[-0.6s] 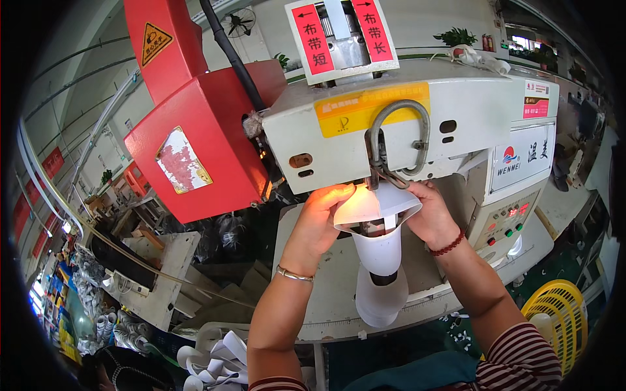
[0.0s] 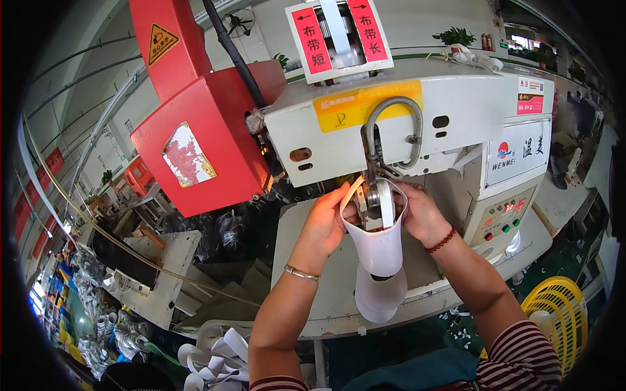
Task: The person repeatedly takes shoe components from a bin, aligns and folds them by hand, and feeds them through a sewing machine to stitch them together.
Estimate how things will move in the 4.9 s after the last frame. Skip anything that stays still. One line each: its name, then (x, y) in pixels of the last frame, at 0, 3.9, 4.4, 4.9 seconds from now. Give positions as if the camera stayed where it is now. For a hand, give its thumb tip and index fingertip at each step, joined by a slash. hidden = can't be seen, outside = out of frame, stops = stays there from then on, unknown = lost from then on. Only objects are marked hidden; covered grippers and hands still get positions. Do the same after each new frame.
white shoe upper: (378, 244) (379, 283) stops
white shoe upper: hidden (263, 377) (255, 351) (271, 347)
left hand: (343, 185)/(358, 188) (254, 375)/(258, 369) (244, 370)/(243, 358) (239, 365)/(243, 361)

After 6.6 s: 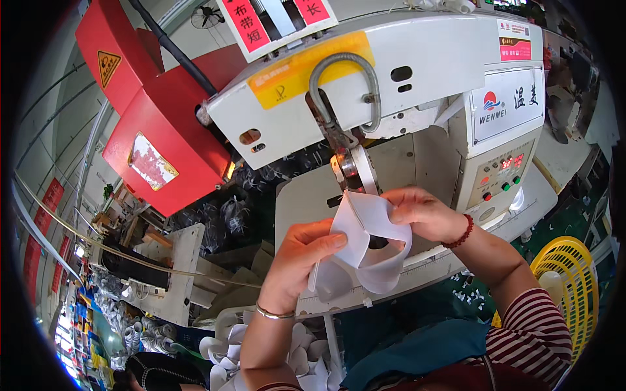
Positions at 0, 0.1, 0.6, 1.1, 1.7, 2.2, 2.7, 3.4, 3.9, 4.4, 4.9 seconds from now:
white shoe upper: (372, 233) (368, 227) (355, 188) (355, 187) (357, 191) (358, 195) (364, 212) (359, 196) (369, 197) (370, 198) (378, 233)
white shoe upper: (330, 279) (316, 269) (315, 221) (318, 214) (321, 210) (321, 209) (322, 219) (334, 256) (356, 277) (343, 262) (344, 267)
left hand: (339, 241)/(350, 232) (333, 233)/(342, 224) (326, 174)/(323, 184) (321, 165)/(327, 169) (317, 159)/(329, 158) (316, 157)/(331, 156) (312, 166)/(327, 174) (331, 200)/(340, 204) (364, 228)/(372, 237) (351, 213)/(360, 215) (347, 208)/(353, 211)
right hand: (392, 216)/(370, 214) (390, 206)/(369, 204) (385, 152)/(377, 158) (385, 144)/(378, 148) (386, 139)/(378, 145) (385, 139)/(378, 146) (377, 149)/(371, 159) (386, 170)/(372, 162) (382, 176)/(373, 171) (383, 177)/(376, 177) (404, 202)/(398, 195)

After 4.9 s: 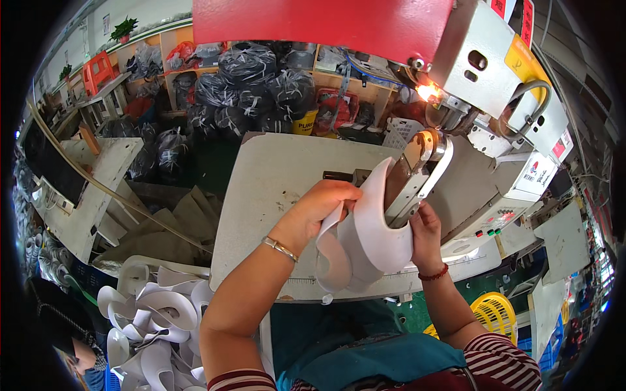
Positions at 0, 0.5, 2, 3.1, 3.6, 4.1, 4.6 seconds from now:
white shoe upper: (379, 230) (363, 251) (379, 265) (379, 265) (379, 265) (379, 265) hidden
white shoe upper: (331, 254) (324, 258) (422, 179) (406, 177) (401, 188) (389, 208) (369, 239)
left hand: (362, 191)/(364, 196) (352, 207)/(351, 213) (412, 146)/(406, 157) (383, 118)/(394, 127) (380, 119)/(395, 130) (370, 133)/(382, 142) (359, 175)/(366, 168)
right hand: (409, 209)/(405, 200) (394, 233)/(392, 226) (450, 168)/(445, 168) (441, 144)/(435, 143) (440, 145)/(433, 147) (420, 156)/(408, 163) (402, 187)/(382, 191)

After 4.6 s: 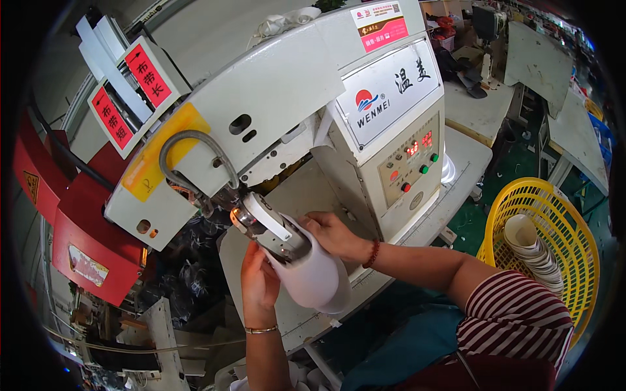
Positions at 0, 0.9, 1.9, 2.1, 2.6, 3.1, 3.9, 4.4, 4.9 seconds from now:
white shoe upper: (311, 274) (335, 263) stops
white shoe upper: hidden hidden outside outside outside outside (314, 380) (291, 360) (298, 366)
white shoe upper: hidden hidden hidden hidden hidden outside (259, 383) (268, 379) (275, 375)
left hand: (261, 242)/(266, 230) (279, 356)/(272, 344) outside outside outside outside outside/(235, 385) (284, 390)/(265, 383) (295, 387)/(288, 379)
right hand: (302, 218)/(298, 229) (329, 285)/(320, 277) outside outside (325, 389)/(320, 385) outside (315, 363)/(310, 367) (288, 349)/(283, 351) (292, 356)/(287, 360)

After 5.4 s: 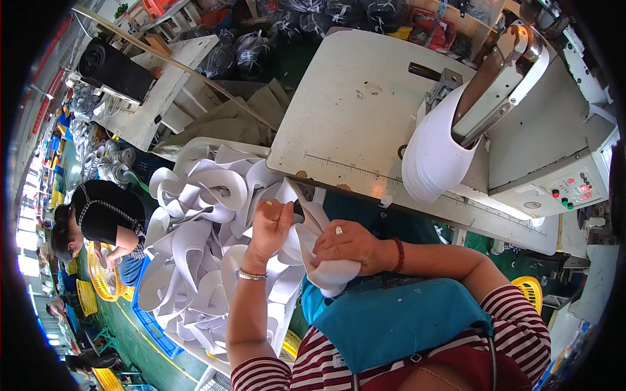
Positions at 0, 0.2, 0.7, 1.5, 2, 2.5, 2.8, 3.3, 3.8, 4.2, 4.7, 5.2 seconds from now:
white shoe upper: (323, 259) (325, 266) (313, 290) (353, 206) (418, 179) (462, 147) (483, 146) (506, 80) (502, 77) (495, 78) (495, 80) (486, 93)
white shoe upper: (291, 200) (292, 198) (308, 198) (290, 227) hidden hidden hidden hidden hidden hidden hidden hidden
left hand: (292, 205)/(286, 221) (295, 208)/(287, 225) (290, 204)/(290, 218) (270, 206)/(263, 203) (438, 157)/(442, 151) (430, 160)/(442, 134) (484, 94)/(486, 119) (501, 31)/(500, 39) (493, 25)/(494, 33) (482, 14)/(491, 29) (485, 14)/(494, 30) (478, 12)/(489, 30)
right hand: (330, 267)/(317, 259) (334, 276)/(320, 270) (315, 281)/(299, 279) (363, 220)/(358, 185) (457, 182)/(462, 135) (493, 150)/(478, 142) (524, 124)/(506, 117) (544, 78)/(536, 75) (540, 69)/(536, 68) (536, 65)/(534, 68) (536, 65)/(533, 69) (532, 65)/(528, 68)

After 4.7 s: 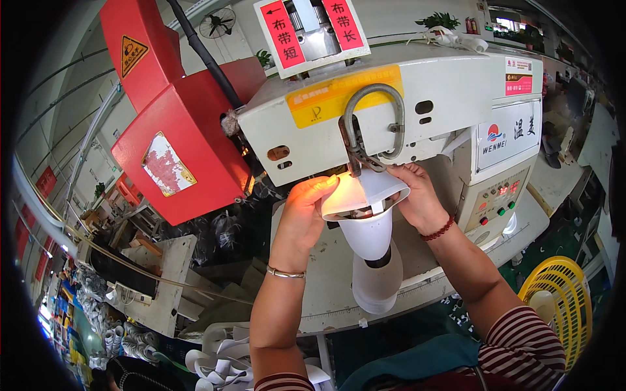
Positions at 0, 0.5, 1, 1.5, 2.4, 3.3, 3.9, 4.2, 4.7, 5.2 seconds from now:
white shoe upper: (366, 213) (367, 223) (372, 242) (402, 244) (387, 266) (387, 266) (387, 266) (387, 266) (387, 266) hidden
white shoe upper: hidden hidden hidden (271, 379) (287, 378) (283, 370) (337, 357) (350, 343) (394, 310) (397, 284)
left hand: (329, 178)/(342, 181) (328, 174)/(342, 180) (331, 195)/(345, 195) (358, 211)/(361, 207) (263, 384)/(260, 389) (264, 363)/(267, 359) (255, 357)/(235, 351) (340, 332)/(351, 316) (383, 293)/(381, 283) (379, 270)/(386, 257)
right hand: (391, 165)/(389, 172) (390, 167)/(387, 173) (386, 181)/(380, 189) (401, 202)/(392, 201) (321, 364)/(308, 359) (306, 375)/(296, 370) (337, 350)/(326, 348) (350, 327)/(339, 316) (388, 296)/(367, 272) (388, 282)/(388, 234)

